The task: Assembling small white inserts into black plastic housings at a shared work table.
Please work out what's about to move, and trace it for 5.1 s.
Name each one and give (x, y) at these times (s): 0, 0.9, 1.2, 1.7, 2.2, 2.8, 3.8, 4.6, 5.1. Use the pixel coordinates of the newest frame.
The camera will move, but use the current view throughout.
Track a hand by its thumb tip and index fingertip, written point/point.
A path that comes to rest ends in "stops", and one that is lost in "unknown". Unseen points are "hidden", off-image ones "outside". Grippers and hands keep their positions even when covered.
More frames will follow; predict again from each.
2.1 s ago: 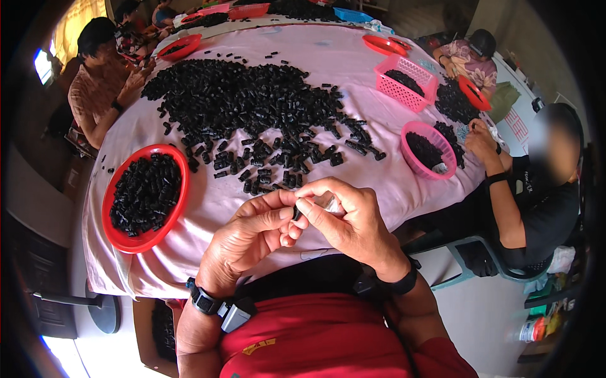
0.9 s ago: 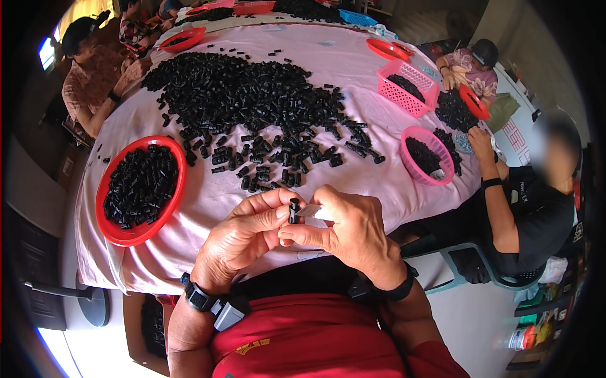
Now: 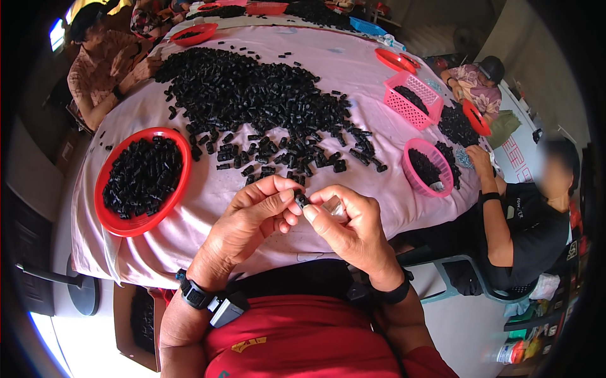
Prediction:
small blade with white handle: (333, 209) (345, 190) (350, 190) (373, 164) (318, 174) (342, 172) (360, 185) (341, 192) (295, 203)
small black plastic housing: (300, 198) (156, 137) hidden hidden hidden hidden hidden hidden hidden
bunch of black plastic housings: hidden hidden hidden hidden hidden (278, 124) (291, 136) (289, 158) (263, 157)
left hand: (285, 193)/(300, 187) (153, 145)/(164, 138) (129, 142)/(156, 119) (130, 175)/(153, 145) (171, 137)/(192, 114) (238, 107)/(250, 93) (306, 149)/(308, 128) (296, 176)/(294, 147) (260, 233)/(235, 172)
right hand: (310, 212)/(313, 204) (326, 190)/(331, 190) (332, 187)/(348, 190) (368, 166)/(378, 169) (316, 177)/(327, 174) (331, 173)/(346, 177) (349, 186)/(358, 189) (336, 198)/(346, 200) (293, 216)/(307, 210)

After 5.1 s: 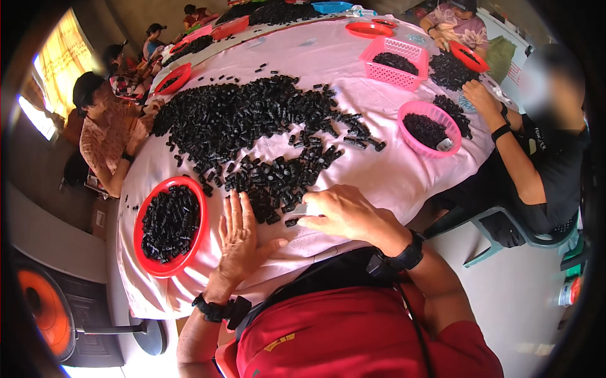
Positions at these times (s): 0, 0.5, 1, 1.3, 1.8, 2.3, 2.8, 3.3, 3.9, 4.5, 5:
small blade with white handle: (305, 209) (299, 202) (293, 196) (301, 209) (300, 211) (296, 214) (298, 210) (295, 214) (309, 203) (314, 199) (313, 212)
small black plastic housing: (292, 222) (280, 211) (268, 203) (264, 207) (270, 219) (272, 216) (275, 217) (274, 214) (273, 211) (275, 209) (271, 219)
left hand: (284, 243)/(246, 197) (269, 212)/(275, 206) (257, 202)/(271, 190) (253, 204)/(273, 191) (259, 215)/(281, 199) (264, 211)/(282, 194) (267, 212)/(284, 195) (267, 211)/(283, 193) (259, 206)/(268, 198) (260, 209)/(277, 194) (259, 206)/(274, 201)
right hand: (306, 221)/(319, 212) (291, 218)/(301, 203) (278, 209)/(268, 191) (276, 224)/(285, 202) (276, 236)/(300, 208) (277, 233)/(309, 211) (277, 234)/(311, 211) (278, 232)/(303, 207) (289, 214)/(291, 211) (291, 210)/(295, 211) (283, 231)/(309, 213)

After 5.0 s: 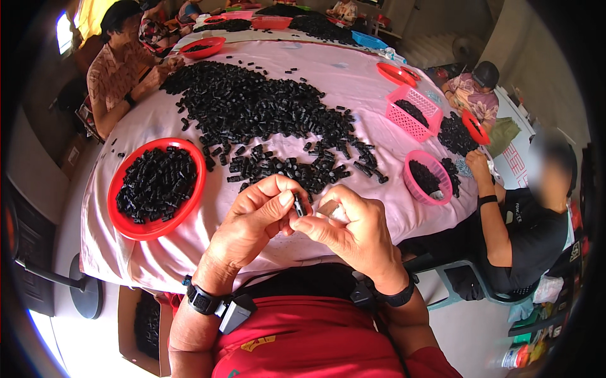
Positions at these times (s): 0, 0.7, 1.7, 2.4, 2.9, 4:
small blade with white handle: (333, 213) (323, 207) (322, 210) (323, 209) (319, 214) (317, 211)
left hand: (288, 191)/(302, 191) (295, 201)/(313, 195) stops

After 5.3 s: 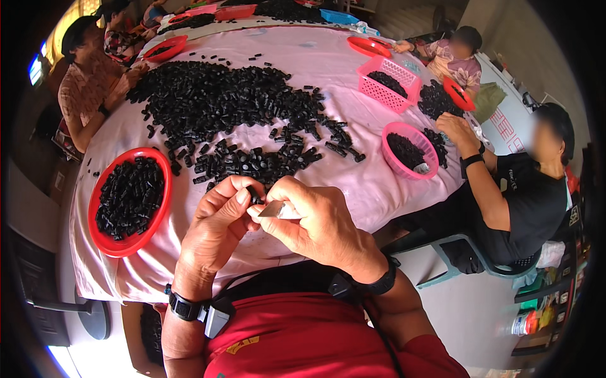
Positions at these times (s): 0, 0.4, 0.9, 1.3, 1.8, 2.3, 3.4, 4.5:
small blade with white handle: (279, 211) (284, 206) (289, 200) (284, 199) (284, 199) (284, 199) (279, 203) (285, 200)
left hand: (242, 190)/(258, 186) (244, 191)/(263, 184) (247, 196)/(273, 185) (250, 194)/(275, 187) (250, 194)/(275, 186) (251, 194)/(275, 187) (247, 192)/(268, 185) (250, 192)/(274, 186)
right hand: (261, 213)/(275, 202) (258, 220)/(277, 202) (259, 224)/(285, 197) (257, 226)/(289, 198) (257, 222)/(294, 198) (257, 223)/(292, 199) (253, 223)/(283, 202) (256, 225)/(290, 199)

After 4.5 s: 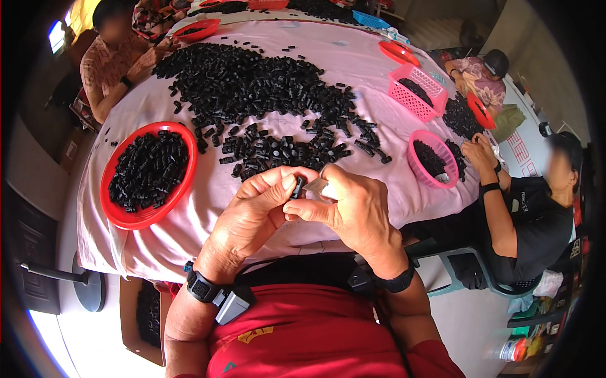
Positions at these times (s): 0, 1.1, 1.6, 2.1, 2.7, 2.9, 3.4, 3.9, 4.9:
small blade with white handle: (320, 188) (313, 192) (328, 194) (328, 199) (321, 191) (313, 191) (305, 186) (322, 186) (320, 190)
small black plastic housing: (298, 187) (296, 184) (296, 190) (297, 181) (294, 188) (281, 176) (269, 172) (284, 180) (298, 191)
left hand: (288, 176)/(312, 173) (289, 173)/(308, 170) (286, 173)/(299, 171) (284, 173)/(301, 167) (286, 174)/(305, 176) (273, 168)/(290, 168) (260, 162)/(275, 164) (274, 168)/(293, 165) (289, 182)/(308, 175)
right hand: (289, 210)/(324, 189) (291, 203)/(316, 185) (311, 199)/(310, 176) (304, 196)/(317, 183) (290, 212)/(320, 189) (288, 208)/(316, 189) (293, 197)/(316, 190) (295, 199)/(320, 187) (290, 213)/(325, 189)

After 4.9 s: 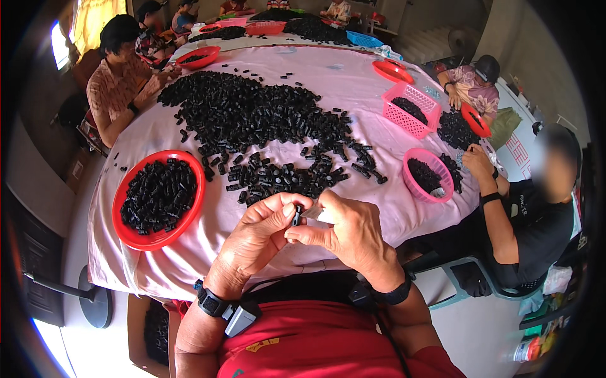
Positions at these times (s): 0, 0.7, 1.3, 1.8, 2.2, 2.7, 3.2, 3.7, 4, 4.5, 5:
left hand: (289, 207)/(306, 201) (290, 206)/(307, 201) (289, 207)/(305, 202) (289, 208)/(306, 203) (289, 207)/(303, 201) (289, 200)/(301, 193) (280, 200)/(292, 196) (280, 201)/(294, 195) (287, 208)/(303, 201) (292, 211)/(307, 206) (292, 211)/(307, 206)
right hand: (291, 235)/(323, 213) (291, 233)/(324, 216) (292, 233)/(323, 216) (290, 235)/(317, 216) (290, 234)/(317, 214) (289, 228)/(310, 212) (299, 221)/(301, 206) (295, 228)/(315, 215) (289, 236)/(319, 213) stops

